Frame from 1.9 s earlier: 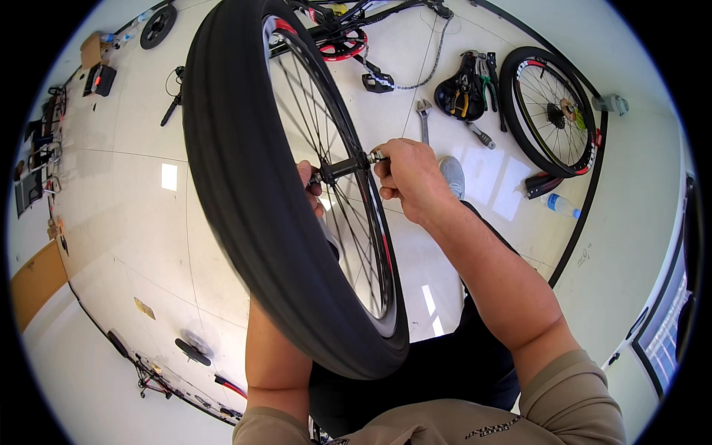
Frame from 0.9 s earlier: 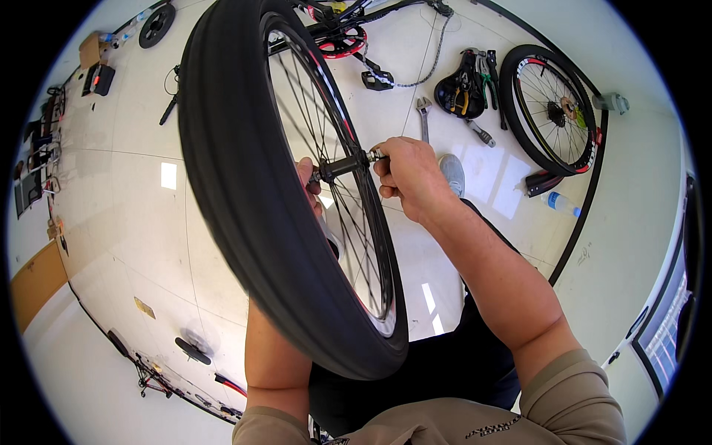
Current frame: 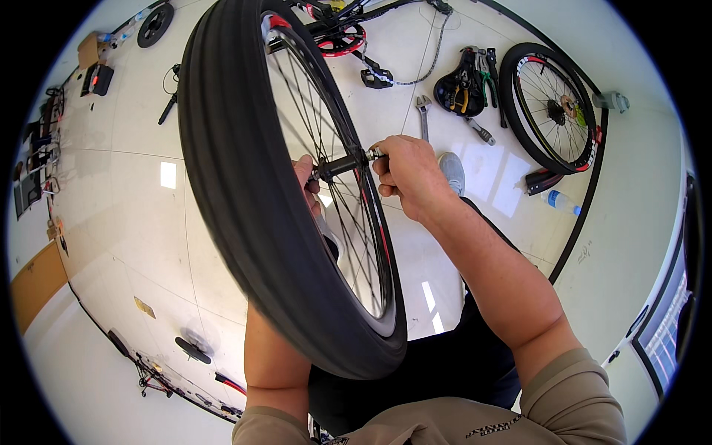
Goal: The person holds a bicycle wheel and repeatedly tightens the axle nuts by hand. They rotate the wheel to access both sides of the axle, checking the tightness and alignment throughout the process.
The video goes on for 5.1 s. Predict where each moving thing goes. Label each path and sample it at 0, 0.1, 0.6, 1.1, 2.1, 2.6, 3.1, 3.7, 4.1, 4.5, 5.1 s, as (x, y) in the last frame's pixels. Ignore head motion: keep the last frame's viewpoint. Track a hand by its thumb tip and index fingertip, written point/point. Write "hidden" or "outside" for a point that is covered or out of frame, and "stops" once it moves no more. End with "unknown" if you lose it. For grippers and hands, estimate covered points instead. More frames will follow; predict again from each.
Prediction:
bicycle front wheel with black knobby tire: (326, 171) (326, 171) (325, 171) (325, 172) (324, 170) (323, 172) (323, 171) (323, 172) (324, 172) (323, 172) (307, 172)

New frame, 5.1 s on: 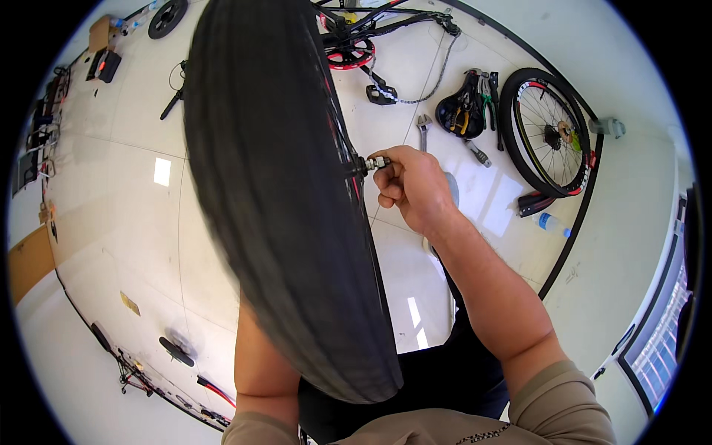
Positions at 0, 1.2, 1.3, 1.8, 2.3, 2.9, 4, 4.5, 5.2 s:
bicycle front wheel with black knobby tire: (309, 184) (383, 161) (378, 162) (379, 160) (382, 157) (379, 162) (343, 199) (354, 202) (355, 203)
left hand: (303, 171)/(308, 178) (323, 166)/(328, 176) (322, 166)/(326, 176) (324, 164)/(330, 174) (323, 164)/(331, 176) (323, 168)/(329, 174) (339, 203)/(339, 198) (344, 198)/(353, 194) (352, 202)/(354, 197)
right hand: (389, 153)/(373, 163) (394, 143)/(392, 161) (394, 145)/(392, 161) (398, 145)/(393, 151) (400, 140)/(394, 148) (394, 149)/(390, 156) (380, 181)/(378, 185) (388, 181)/(387, 182) (388, 186)/(394, 194)

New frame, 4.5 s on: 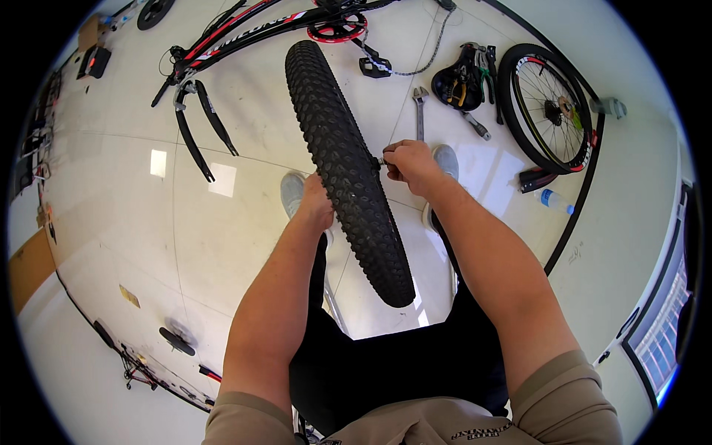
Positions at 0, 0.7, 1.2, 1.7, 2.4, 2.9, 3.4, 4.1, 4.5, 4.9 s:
bicycle front wheel with black knobby tire: (349, 174) (350, 175) (348, 175) (349, 172) (352, 172) (356, 171) (390, 164) (388, 167) (381, 176) (386, 197)
left hand: (338, 170)/(348, 166) (347, 173)/(349, 168) (341, 173)/(345, 168) (343, 172)/(347, 167) (346, 175)/(347, 171) (347, 174)/(349, 169) (336, 170)/(343, 178) (357, 174)/(359, 174) (353, 179)/(356, 183) (356, 203)/(356, 207)
right hand: (384, 152)/(383, 153) (385, 156)/(391, 165) (387, 159)/(389, 163) (386, 162)/(389, 165) (389, 163)/(388, 164) (392, 154)/(392, 158) (409, 150)/(406, 157) (396, 153)/(399, 162) (397, 165)/(402, 170) (395, 187)/(398, 191)

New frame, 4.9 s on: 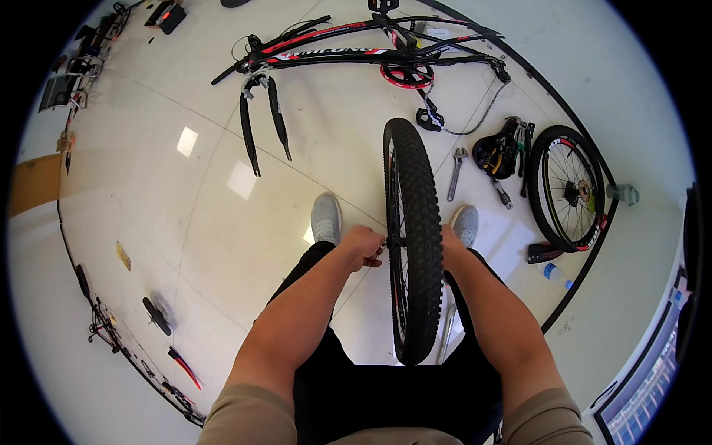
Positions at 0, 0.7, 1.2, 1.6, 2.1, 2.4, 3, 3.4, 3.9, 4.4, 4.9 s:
bicycle front wheel with black knobby tire: (412, 240) (436, 168) (396, 185) (460, 178) (445, 181) (442, 183) (398, 173) (389, 181) stops
left hand: (384, 239)/(383, 242) (390, 170)/(385, 160) (385, 162)/(386, 181) (425, 164)/(410, 175) (413, 164)/(397, 181) (402, 166)/(392, 179) (393, 187)/(384, 168) (377, 152)/(372, 177) (367, 151)/(376, 182) (374, 154)/(374, 176) (371, 153)/(373, 177)
right hand: (421, 233)/(423, 238) (446, 154)/(442, 163) (450, 184)/(446, 193) (469, 165)/(470, 177) (452, 175)/(458, 185) (451, 177)/(446, 182) (445, 166)/(442, 178) (435, 171)/(435, 183) (446, 166)/(434, 185) stops

